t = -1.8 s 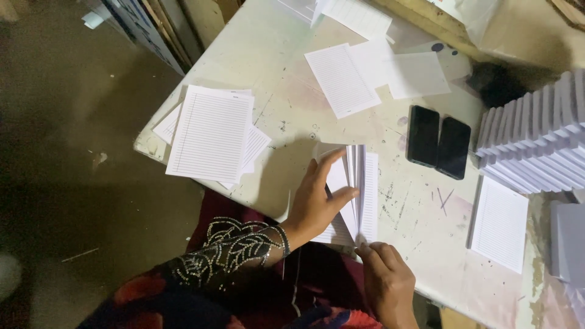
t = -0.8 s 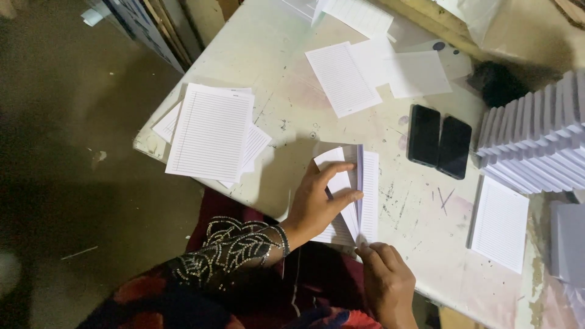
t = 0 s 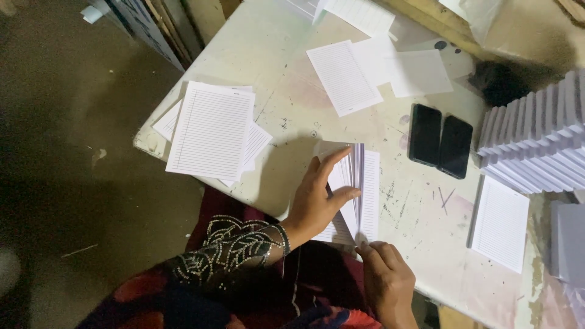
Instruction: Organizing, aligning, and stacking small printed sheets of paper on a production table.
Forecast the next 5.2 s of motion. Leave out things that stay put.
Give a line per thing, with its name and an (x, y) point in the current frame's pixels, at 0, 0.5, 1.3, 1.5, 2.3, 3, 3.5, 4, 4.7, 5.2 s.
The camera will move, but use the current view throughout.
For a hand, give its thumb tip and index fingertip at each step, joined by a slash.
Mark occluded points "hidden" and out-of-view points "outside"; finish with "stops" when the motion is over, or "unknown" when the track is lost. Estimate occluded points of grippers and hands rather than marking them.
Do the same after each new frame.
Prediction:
left hand: (357, 191)/(347, 150) (362, 196)/(353, 173) (359, 195)/(350, 172) (358, 194)/(350, 171) (344, 188)/(355, 167) (344, 187)/(356, 176) (361, 191)/(355, 179) (369, 201)/(350, 177) (363, 197)/(346, 178) (360, 194)/(344, 172)
right hand: (365, 250)/(361, 246) (368, 248)/(362, 248) (363, 247)/(360, 247) (363, 247)/(360, 245) (375, 249)/(385, 235) (373, 241)/(376, 251) (363, 245)/(367, 246) (360, 245)/(361, 245) stops

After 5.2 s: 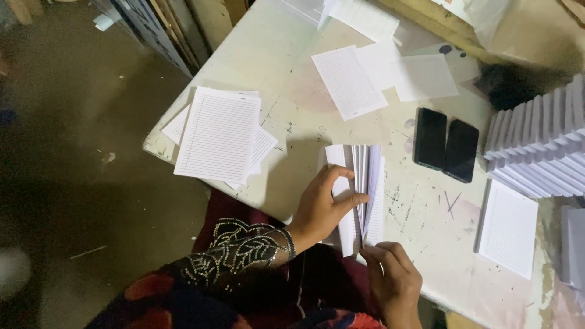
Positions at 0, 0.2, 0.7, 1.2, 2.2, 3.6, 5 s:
left hand: (365, 197)/(349, 175) (351, 191)/(348, 159) (365, 199)/(353, 174) (361, 196)/(350, 168) (362, 198)/(352, 166) (364, 200)/(353, 163) (350, 192)/(348, 153)

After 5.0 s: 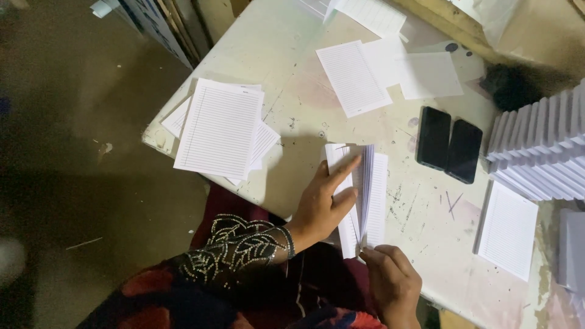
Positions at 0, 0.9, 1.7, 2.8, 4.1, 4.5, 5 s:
left hand: (354, 191)/(354, 151) (365, 198)/(354, 159) (365, 199)/(356, 162) stops
right hand: (366, 255)/(363, 253) (366, 254)/(365, 252) (366, 256)/(363, 253) (367, 256)/(364, 253) (367, 254)/(369, 252) (374, 255)/(377, 248) (373, 242)/(382, 256)

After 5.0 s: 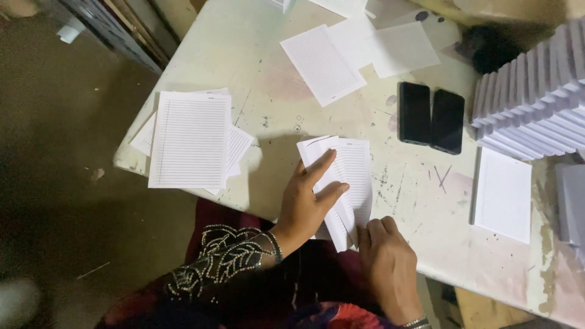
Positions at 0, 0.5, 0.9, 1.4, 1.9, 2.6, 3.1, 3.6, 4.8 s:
left hand: (345, 188)/(332, 152) (352, 195)/(332, 150) (353, 199)/(331, 150) (351, 198)/(330, 151) (351, 196)/(330, 151) (335, 190)/(326, 142) (338, 190)/(340, 158) (353, 196)/(337, 160) (346, 190)/(337, 158)
right hand: (362, 230)/(372, 244) (352, 242)/(352, 239) (351, 241)/(353, 236) (351, 240)/(352, 236) (351, 242)/(353, 235) (356, 241)/(363, 240) (346, 249)/(352, 238) stops

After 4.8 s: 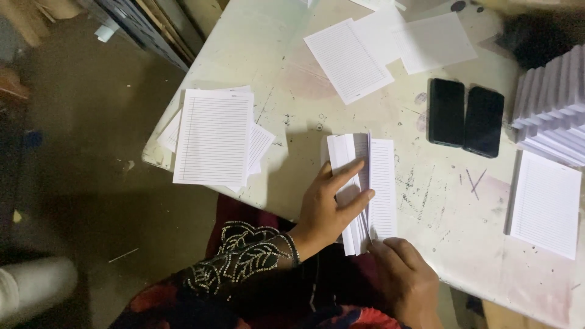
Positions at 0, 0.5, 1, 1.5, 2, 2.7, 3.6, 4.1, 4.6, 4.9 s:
left hand: (370, 194)/(361, 160) (369, 195)/(359, 160) (366, 193)/(358, 158) (368, 195)/(359, 159) (373, 198)/(359, 158) (358, 196)/(355, 152) (379, 199)/(361, 165) (376, 197)/(361, 166) (375, 197)/(362, 168) (362, 193)/(359, 161)
right hand: (365, 255)/(370, 246) (365, 255)/(370, 247) (394, 243)/(398, 240) (383, 244)/(389, 246) (377, 247)/(379, 245) (376, 243)/(383, 243) (362, 253)/(369, 248) (366, 251)/(370, 246) (367, 251)/(374, 246) (368, 245)/(382, 243)

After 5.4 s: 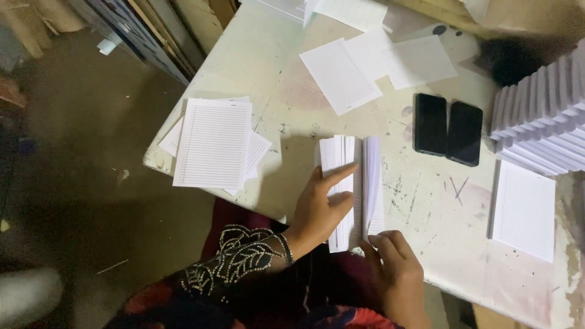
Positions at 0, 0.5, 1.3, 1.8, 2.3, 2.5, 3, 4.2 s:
left hand: (350, 194)/(355, 163) (365, 197)/(348, 160) (353, 194)/(340, 149) (363, 195)/(349, 160) (360, 193)/(348, 161) (359, 192)/(348, 161) (348, 190)/(352, 162) (363, 195)/(349, 163)

